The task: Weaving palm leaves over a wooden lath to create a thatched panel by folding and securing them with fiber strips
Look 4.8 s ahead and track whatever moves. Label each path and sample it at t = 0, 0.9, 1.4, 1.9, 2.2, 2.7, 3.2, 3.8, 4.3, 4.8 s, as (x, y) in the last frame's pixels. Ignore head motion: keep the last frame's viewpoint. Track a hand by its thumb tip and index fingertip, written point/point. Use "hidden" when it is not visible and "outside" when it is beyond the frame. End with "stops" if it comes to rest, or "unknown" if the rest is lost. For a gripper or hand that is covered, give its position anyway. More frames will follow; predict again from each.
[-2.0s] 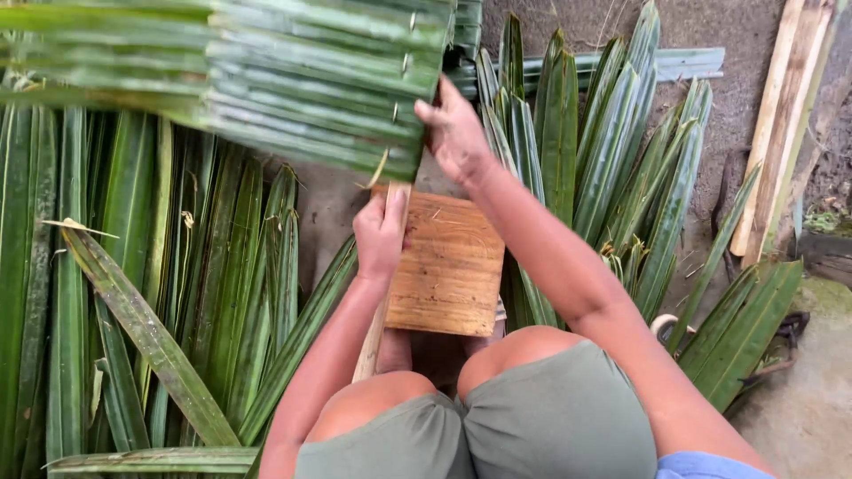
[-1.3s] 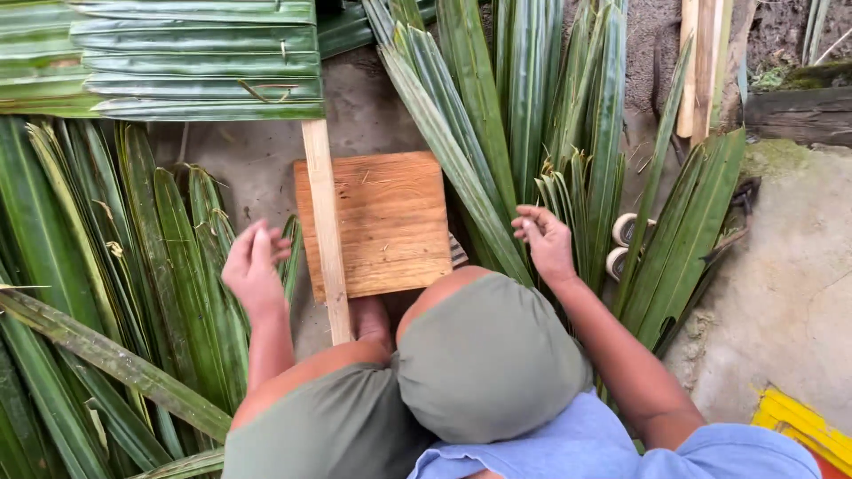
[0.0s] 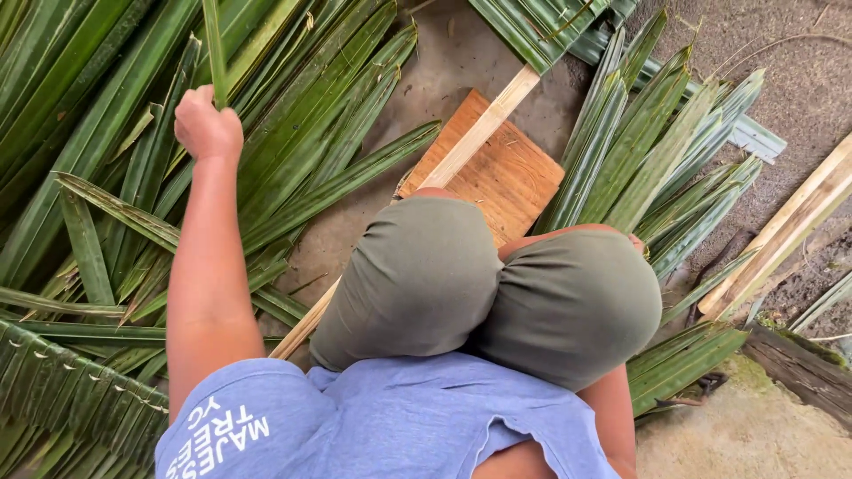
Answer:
long green palm leaf: (214, 47) (384, 89) (479, 112) (457, 73) (449, 66) (451, 65) (439, 70) (441, 66) (439, 62) (461, 98)
green palm leaf: hidden hidden (499, 90) (458, 48) (449, 41) (451, 41) (450, 42) (451, 41) (449, 41) (465, 70)

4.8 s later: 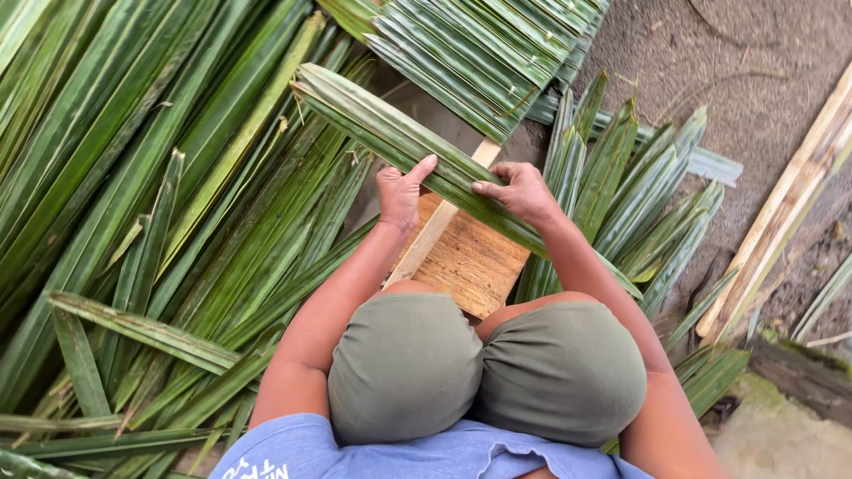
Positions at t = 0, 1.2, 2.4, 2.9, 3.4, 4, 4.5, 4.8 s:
thatched palm panel on wooden lath: (479, 56) (479, 56) (479, 56) (479, 56) (476, 77) (493, 74) (486, 77) (494, 79)
long green palm leaf: (433, 170) (463, 163) (464, 160) (452, 151) (434, 134) (416, 132) (393, 117) (389, 118)
green palm leaf: (433, 146) (471, 148) (479, 151) (456, 136) (438, 121) (433, 118) (428, 120) (424, 117)
left hand: (440, 158)/(433, 154) (455, 149)/(448, 147) (477, 146)/(463, 147) (476, 143)/(463, 145) (479, 140)/(465, 143) (393, 106)/(393, 107) (442, 134)/(442, 153) (478, 143)/(461, 147)
right hand: (470, 186)/(477, 179) (495, 169)/(499, 159) (499, 187)/(507, 170) (484, 163)/(493, 165) (475, 149)/(477, 153) (490, 156)/(492, 156) stops

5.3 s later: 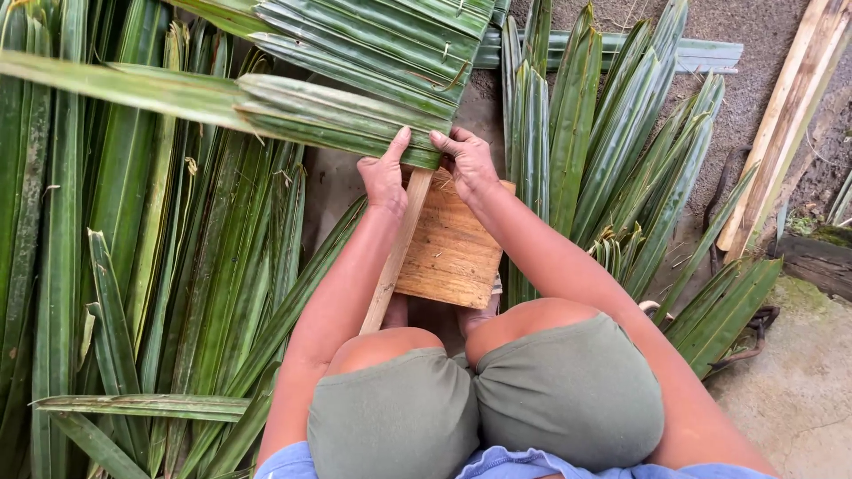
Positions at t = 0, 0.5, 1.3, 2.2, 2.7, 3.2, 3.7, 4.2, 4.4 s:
right hand: (426, 131)/(431, 125) (426, 140)/(429, 134) (432, 136)/(442, 133) (444, 129)/(454, 124) (437, 169)/(442, 148) (440, 158)/(440, 146) (446, 149)/(442, 138) (447, 142)/(443, 132) (447, 142)/(444, 130)

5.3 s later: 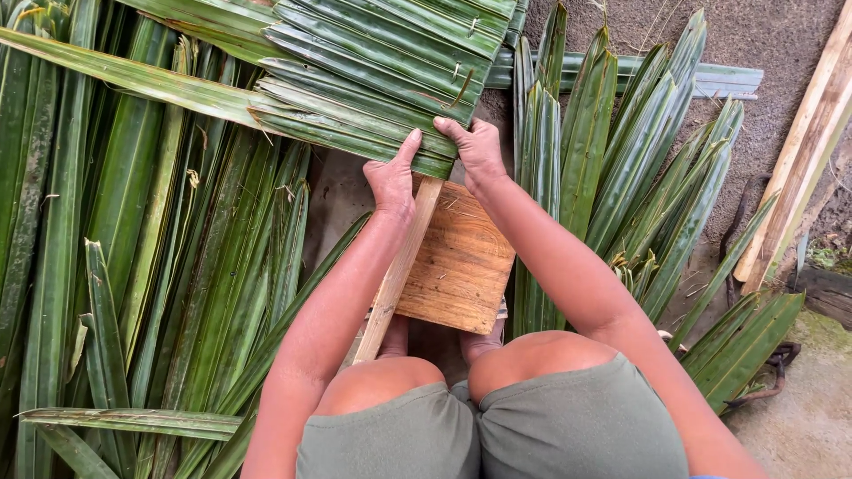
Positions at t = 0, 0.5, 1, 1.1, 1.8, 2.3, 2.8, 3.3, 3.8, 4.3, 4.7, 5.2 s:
thatched palm panel on wooden lath: (386, 69) (389, 68) (382, 66) (384, 69) (387, 65) (385, 68) (378, 59) (378, 52) (377, 57) (380, 64) stops
long green palm leaf: (319, 126) (323, 115) (315, 116) stops
green palm leaf: (349, 113) (352, 108) (346, 106) (348, 107) (349, 107) (347, 107) (340, 101) stops
short fiber stitching strip: (462, 88) (462, 88) (462, 88) (462, 88) (462, 88) (462, 88) (462, 88) (462, 88) (443, 88) (414, 122) stops
left hand: (428, 127)/(406, 128) (432, 116)/(408, 120) (423, 124)/(403, 127) (423, 127)/(403, 129) (425, 125)/(403, 125) (429, 118)/(408, 122) (422, 116)/(413, 126) (430, 114)/(405, 128) (420, 118)/(402, 127) (436, 107)/(415, 122) stops
right hand: (431, 116)/(439, 111) (434, 118)/(441, 112) (453, 159)/(458, 142) (456, 158)/(458, 144) (460, 124)/(458, 128) (430, 115)/(433, 117) (433, 120)/(437, 118) (490, 115)/(494, 96) (471, 55)/(472, 43) (427, 111)/(434, 110) (426, 112)/(429, 114) (430, 119)/(431, 121)

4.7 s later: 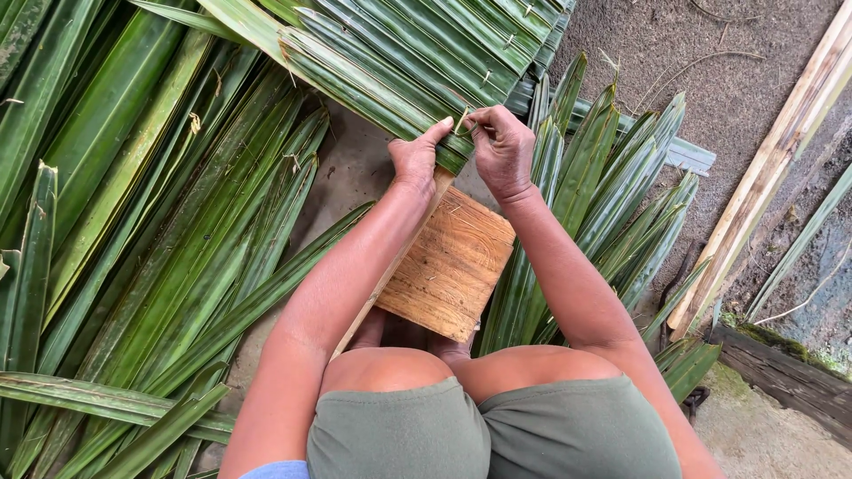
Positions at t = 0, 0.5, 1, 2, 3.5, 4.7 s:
long green palm leaf: (343, 90) (346, 86) (359, 78) (373, 81) (365, 84) (356, 77)
green palm leaf: (369, 87) (371, 84) (382, 79) (393, 82) (388, 84) (382, 75)
short fiber stitching strip: (462, 121) (461, 123) (461, 116) (454, 115) (468, 127) (446, 150)
right hand: (466, 115)/(469, 118) (467, 122)/(469, 124) (482, 136)/(482, 126) (455, 139)/(455, 134) (476, 148)/(478, 138) (467, 155)/(456, 165)

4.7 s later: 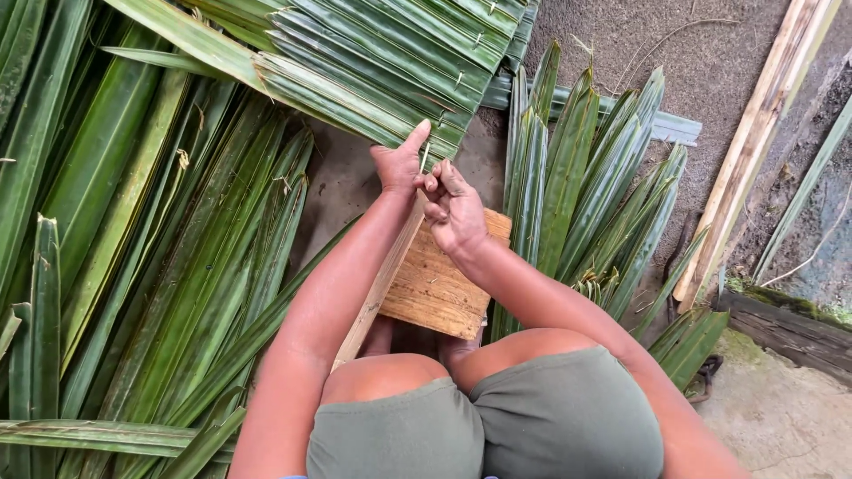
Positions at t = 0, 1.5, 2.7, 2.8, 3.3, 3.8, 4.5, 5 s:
thatched palm panel on wooden lath: (399, 60) outside (430, 56) stops
long green palm leaf: (326, 100) (349, 5) (375, 99) stops
green palm leaf: (353, 93) (374, 4) (389, 87) stops
short fiber stitching strip: (426, 157) (484, 56) hidden hidden hidden hidden hidden hidden
long thin fiber strip: hidden hidden (308, 105) (308, 105) (361, 130) (408, 153) hidden hidden
left hand: (436, 126)/(417, 134) (444, 181)/(423, 154) (323, 247)/(326, 231) (339, 202)/(342, 181) (362, 148)/(353, 146) (384, 175)/(382, 176) (380, 180)/(350, 132) (413, 19)/(378, 37)
right hand: (447, 160)/(438, 171) outside (545, 258)/(548, 244) (555, 260)/(559, 245) (572, 277)/(574, 263) (474, 196)/(471, 171) unknown

